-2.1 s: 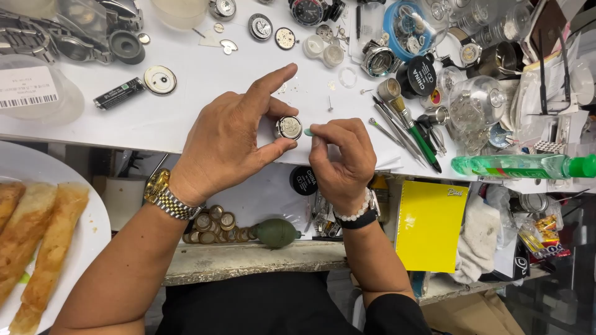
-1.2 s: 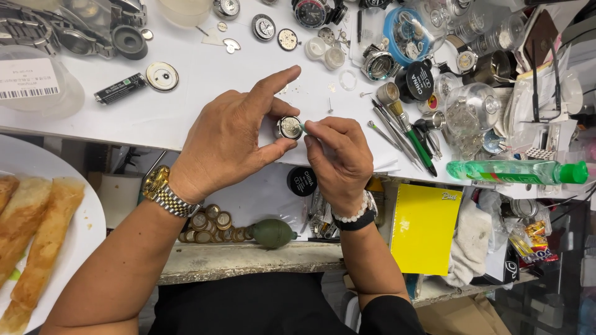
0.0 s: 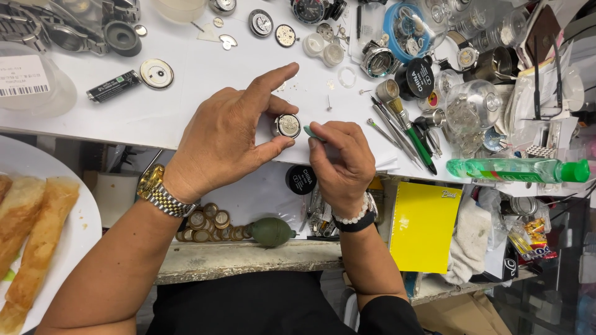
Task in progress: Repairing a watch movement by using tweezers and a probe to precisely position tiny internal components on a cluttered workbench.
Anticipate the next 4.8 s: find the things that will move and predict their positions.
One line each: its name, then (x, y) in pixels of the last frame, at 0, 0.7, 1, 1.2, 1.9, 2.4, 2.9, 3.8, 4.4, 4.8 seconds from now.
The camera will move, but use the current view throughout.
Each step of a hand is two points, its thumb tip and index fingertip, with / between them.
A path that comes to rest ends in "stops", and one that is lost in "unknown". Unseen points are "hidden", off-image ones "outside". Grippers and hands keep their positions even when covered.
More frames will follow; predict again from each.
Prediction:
teal cleaning putty: (308, 130) (299, 131) (300, 131) (310, 130) (307, 132) (326, 134) (357, 136) stops
steel tweezers: (396, 134) (396, 134) (396, 134) (396, 134) (396, 134) (396, 134) (396, 134) (430, 135) (336, 193) (334, 189)
left hand: (289, 145)/(293, 70) (287, 141)/(293, 72) (287, 141)/(293, 71) (288, 142)/(294, 71) (289, 144)/(293, 71) (290, 145)/(290, 67) (279, 137)/(302, 60) (291, 141)/(301, 61) (294, 144)/(296, 64) (295, 142)/(296, 64)
right hand: (314, 138)/(316, 126) (305, 137)/(308, 124) (304, 140)/(308, 125) (315, 138)/(319, 123) (312, 138)/(316, 126) (329, 139)/(334, 130) (397, 141)/(404, 131) (431, 138)/(435, 126) (317, 185)/(332, 173) (314, 179)/(324, 167)

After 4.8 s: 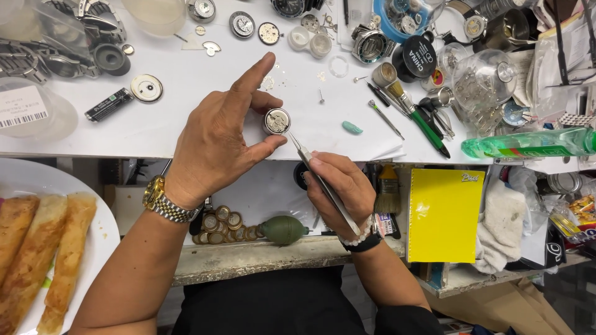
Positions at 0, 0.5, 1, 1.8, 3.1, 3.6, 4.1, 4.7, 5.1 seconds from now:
round watch movement: (277, 120) (277, 121) (276, 121) (276, 123) (281, 128) (245, 108) (220, 89) stops
steel tweezers: (324, 184) (324, 185) (316, 185) (318, 187) (348, 157) (364, 151) (312, 145) (291, 140) (286, 142)
left hand: (284, 141)/(267, 63) (284, 141)/(268, 63) (281, 142)/(266, 62) (283, 145)/(265, 63) (289, 146)/(263, 69) (247, 123)/(209, 25) (198, 89)/(225, 47) (207, 86)/(226, 47) (204, 84)/(225, 47)
right hand: (307, 175)/(313, 163) (306, 174)/(312, 165) (301, 176)/(305, 165) (302, 176)/(305, 165) (340, 151)/(332, 142) (373, 148)/(350, 127) (278, 129)/(283, 109) (253, 121)/(254, 103) (245, 122)/(246, 105)

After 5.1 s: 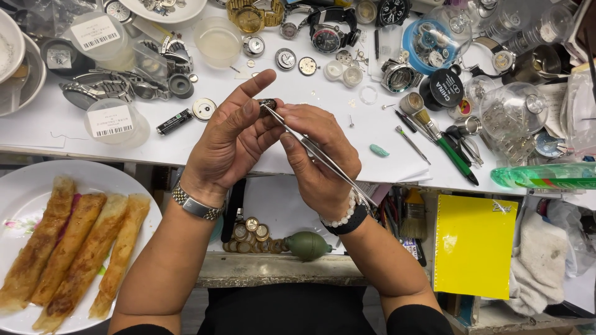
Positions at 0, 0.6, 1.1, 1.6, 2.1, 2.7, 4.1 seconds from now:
steel tweezers: (319, 154) (321, 152) (324, 144) (323, 141) (324, 140) (361, 154) (334, 143)
left hand: (254, 105)/(271, 75) (252, 99)/(271, 76) (248, 94)/(269, 77) (248, 91)/(268, 75) (247, 91)/(267, 78) (258, 98)/(278, 75) (251, 99)/(275, 93)
right hand: (285, 136)/(288, 123) (287, 133)/(289, 118) (289, 127)/(292, 110) (286, 121)/(288, 106) (286, 119)/(289, 106) (326, 131)/(332, 115) (298, 122)/(298, 107)

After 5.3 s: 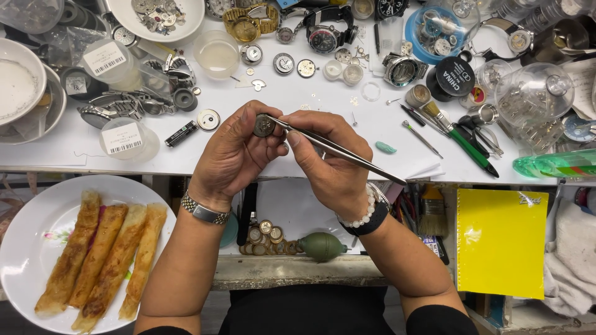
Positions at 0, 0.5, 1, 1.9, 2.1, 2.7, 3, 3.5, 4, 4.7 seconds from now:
round watch movement: (264, 125) (263, 127) (263, 128) (263, 132) (264, 133) (265, 134) (266, 136) (267, 137) stops
steel tweezers: (336, 150) (336, 151) (342, 154) (339, 159) (340, 158) (345, 154) (347, 152) (349, 152) (355, 149) (354, 146)
left hand: (250, 110)/(281, 114) (248, 108)/(281, 114) (248, 111)/(282, 117) (246, 115)/(281, 122) (248, 117)/(282, 123) (249, 120)/(282, 127) (250, 120)/(282, 127) (251, 120)/(283, 128) (257, 126)/(287, 131) (257, 125)/(287, 130)

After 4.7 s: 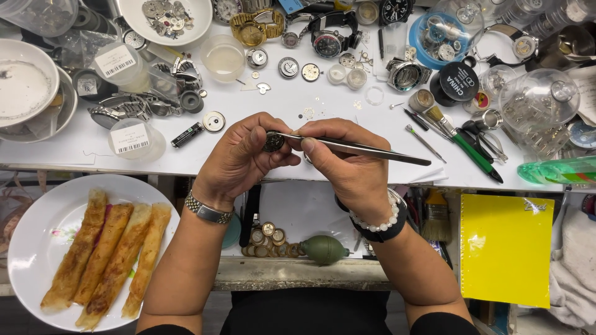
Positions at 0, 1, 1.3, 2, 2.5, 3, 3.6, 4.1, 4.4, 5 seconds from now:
round watch movement: (274, 141) (277, 146) (283, 139) (319, 150) (318, 149) (320, 148) (321, 144) (310, 146) (308, 144) (303, 141)
steel tweezers: (357, 149) (361, 149) (377, 148) (409, 171) (406, 172) (478, 184) (426, 151) (412, 146) (439, 130) (346, 147)
left hand: (262, 127)/(291, 132) (266, 132)/(292, 136) (276, 137)/(295, 127) (327, 163)/(327, 112) (324, 167)/(321, 109) (332, 157)/(323, 107) (326, 158)/(317, 100) (318, 156)/(308, 103) (317, 156)/(303, 97) (312, 154)/(296, 95)
right hand: (301, 142)/(303, 130) (300, 145)/(302, 134) (332, 136)/(332, 125) (377, 154)/(379, 144) (371, 157)/(373, 147) (486, 169)/(453, 166) (423, 152)/(429, 142) (419, 150)/(425, 135) (439, 140)/(439, 122) (332, 140)/(337, 133)

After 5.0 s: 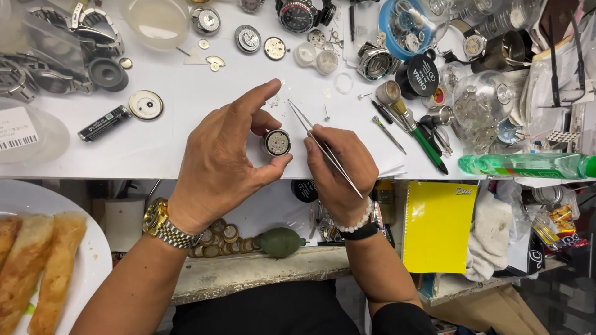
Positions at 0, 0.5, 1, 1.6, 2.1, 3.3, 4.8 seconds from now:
steel tweezers: (325, 149) (328, 148) (358, 157) (354, 154) (353, 154) (320, 152) (352, 167)
left hand: (284, 155)/(274, 87) (284, 157)/(264, 80) (286, 157)/(258, 79) (284, 156)/(261, 82) (284, 156)/(258, 80) (288, 159)/(272, 89) (285, 160)/(274, 90)
right hand: (308, 140)/(315, 133) (312, 138)/(317, 130) (353, 152)/(352, 149) (344, 148)/(344, 146) (344, 150)/(344, 146) (306, 148)/(313, 134) (338, 167)/(337, 153)

